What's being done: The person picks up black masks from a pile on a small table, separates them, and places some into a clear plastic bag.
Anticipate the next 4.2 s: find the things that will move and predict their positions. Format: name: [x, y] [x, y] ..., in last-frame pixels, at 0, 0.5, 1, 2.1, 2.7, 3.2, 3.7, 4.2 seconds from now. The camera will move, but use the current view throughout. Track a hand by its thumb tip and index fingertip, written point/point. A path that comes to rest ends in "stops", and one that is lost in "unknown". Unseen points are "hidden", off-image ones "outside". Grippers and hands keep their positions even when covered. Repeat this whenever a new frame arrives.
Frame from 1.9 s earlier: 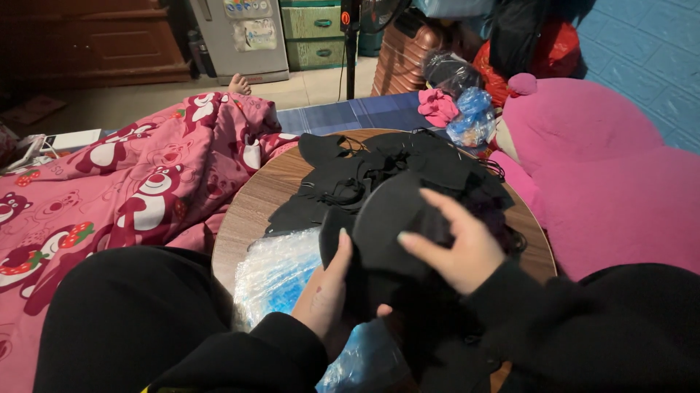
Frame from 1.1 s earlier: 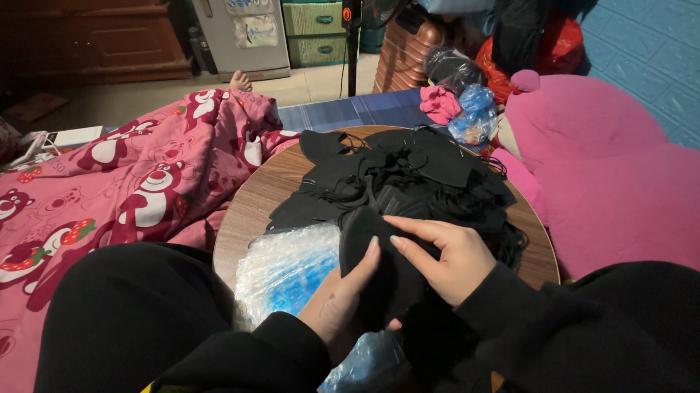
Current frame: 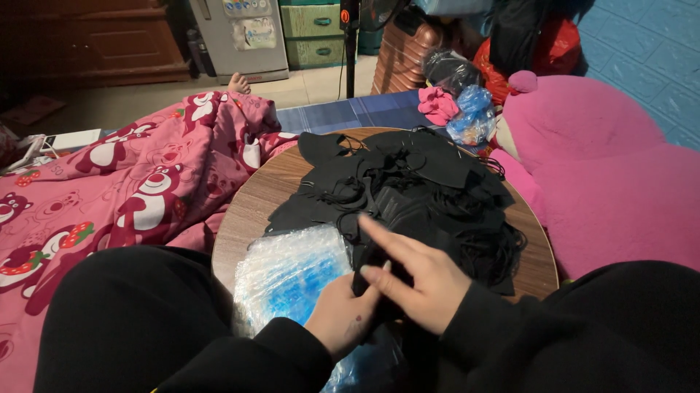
stack of black masks: [377, 275] [345, 250] [343, 249] [347, 260] [382, 276] [385, 278] [375, 269] [369, 270]
black face mask: hidden [417, 245] [414, 244] [404, 228] [384, 274] [387, 275] hidden hidden
left hand: [384, 271]/[382, 305] [330, 231]/[349, 258] [328, 228]/[353, 257] [342, 228]/[376, 246] [385, 250]/[408, 267] [389, 261]/[402, 280] [391, 274]/[387, 297] [379, 276]/[377, 299]
right hand: [373, 274]/[366, 220] [410, 252]/[415, 225] [422, 263]/[435, 228] [430, 217]/[436, 193] [400, 245]/[388, 224] [399, 247]/[386, 228] [381, 260]/[364, 231] [373, 275]/[359, 233]

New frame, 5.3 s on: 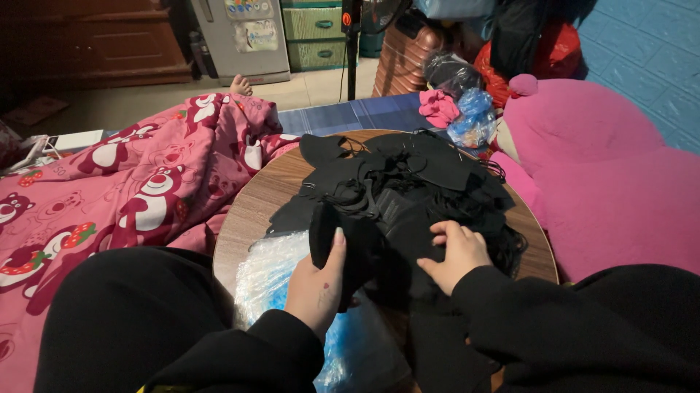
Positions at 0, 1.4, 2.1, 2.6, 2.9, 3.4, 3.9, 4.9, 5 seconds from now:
stack of black masks: [346, 251] [364, 270] [379, 277] [389, 268] [390, 263] stops
black face mask: [416, 242] [387, 255] [382, 275] hidden hidden hidden hidden hidden hidden
left hand: [337, 232]/[355, 255] [368, 240]/[398, 260] [382, 253]/[401, 276] [384, 299]/[384, 296] [383, 297]/[383, 286] [385, 294]/[383, 291] stops
right hand: [428, 265]/[435, 232] [408, 245]/[402, 227] [401, 253]/[395, 238] [369, 269]/[382, 235] [370, 266]/[379, 239] [372, 270]/[374, 233] stops

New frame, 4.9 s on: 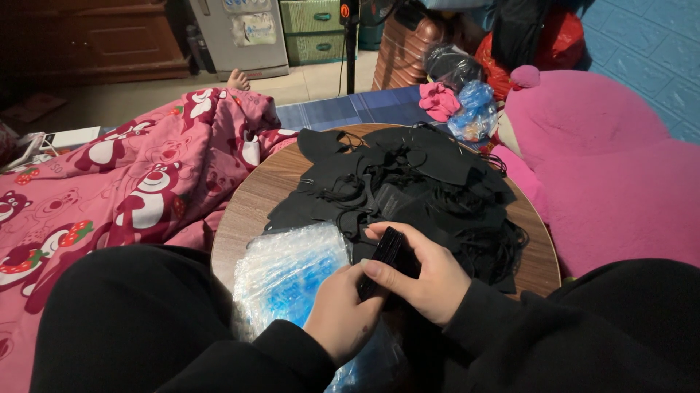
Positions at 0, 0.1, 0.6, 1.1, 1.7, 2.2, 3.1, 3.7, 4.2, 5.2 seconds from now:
stack of black masks: [390, 260] [390, 259] [389, 262] [389, 275] [403, 253] [387, 317] [404, 292] [381, 290] [382, 289] [397, 290]
clear plastic bag: [300, 282] [300, 282] [300, 282] [300, 282] [320, 297] [320, 294] [326, 294] [340, 196] [362, 227] [358, 213]
left hand: [379, 294]/[383, 292] [379, 294]/[383, 291] [378, 296]/[385, 292] [390, 277]/[390, 302] [309, 288]/[292, 268] [322, 257]/[311, 255] [298, 231]/[317, 245] [339, 242]/[347, 216] [352, 257]/[357, 248] [375, 269]/[390, 234]
right hand: [371, 271]/[373, 232] [371, 271]/[373, 232] [371, 274]/[373, 234] [394, 263]/[385, 247] [420, 228]/[418, 224] [384, 288]/[387, 283] [399, 266]/[399, 257] [393, 285]/[374, 268] [395, 286]/[378, 267] [409, 243]/[400, 255]

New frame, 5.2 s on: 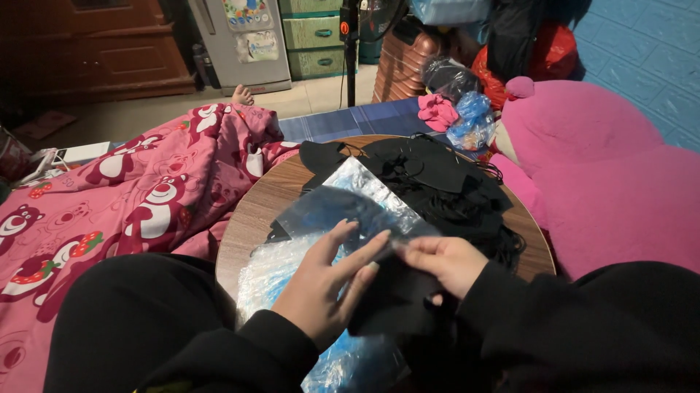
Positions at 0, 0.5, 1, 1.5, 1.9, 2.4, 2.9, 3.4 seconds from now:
stack of black masks: [394, 295] [388, 257] [376, 247] [385, 257] [384, 273] [381, 274] [383, 227] [392, 247]
clear plastic bag: [352, 218] [361, 224] [386, 241] [405, 260] [409, 275] [397, 274] [383, 225] [385, 236]
left hand: [370, 273]/[384, 238] [403, 300]/[416, 269] [412, 297]/[427, 268] [454, 340]/[449, 275] [334, 246]/[333, 263] [339, 251]/[347, 260] [353, 252]/[364, 264] [361, 256]/[375, 273]
right hand: [404, 248]/[396, 260] [418, 236]/[411, 247] [404, 250]/[393, 243] [402, 252]/[403, 247] [401, 268]/[399, 252] [411, 235]/[414, 279] [410, 238]/[403, 228] [424, 232]/[410, 215]

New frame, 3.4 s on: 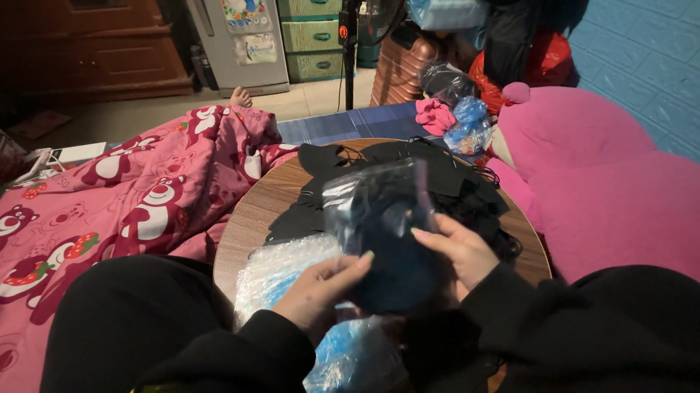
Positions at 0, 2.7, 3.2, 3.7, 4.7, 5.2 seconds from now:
black face mask: hidden [412, 249] [412, 249] [412, 249] [402, 231] [365, 285]
left hand: [362, 258]/[375, 275] [317, 265]/[329, 267] [317, 259]/[335, 267] [326, 267]/[340, 273] [333, 271]/[350, 279] [353, 258]/[373, 273]

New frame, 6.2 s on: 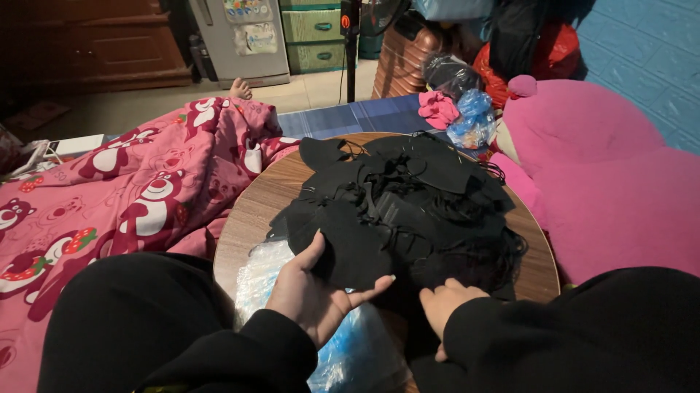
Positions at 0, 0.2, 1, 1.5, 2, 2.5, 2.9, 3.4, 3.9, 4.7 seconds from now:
black face mask: [343, 246] [340, 247] [339, 256] [343, 260] [361, 272] [371, 276] [371, 276] [382, 277] [381, 277] [333, 252]
black face mask: [437, 362] [438, 363] [454, 196] [365, 246] [386, 254] [381, 269] [381, 269] hidden hidden hidden
left hand: [318, 232]/[353, 229] [316, 234]/[348, 237] [324, 237]/[358, 250] [342, 242]/[375, 256] [362, 247]/[392, 266] [376, 257]/[396, 273] [367, 247]/[395, 275] [381, 272]/[389, 303] [370, 263]/[388, 305] [309, 236]/[346, 268]
right hand: [445, 357]/[436, 305] [443, 357]/[438, 326] [465, 195]/[476, 189] [409, 260]/[390, 232] [422, 247]/[402, 213] [412, 258]/[392, 228] [408, 256]/[390, 227] [398, 273]/[380, 218] [393, 272]/[383, 222] [412, 292]/[405, 223]

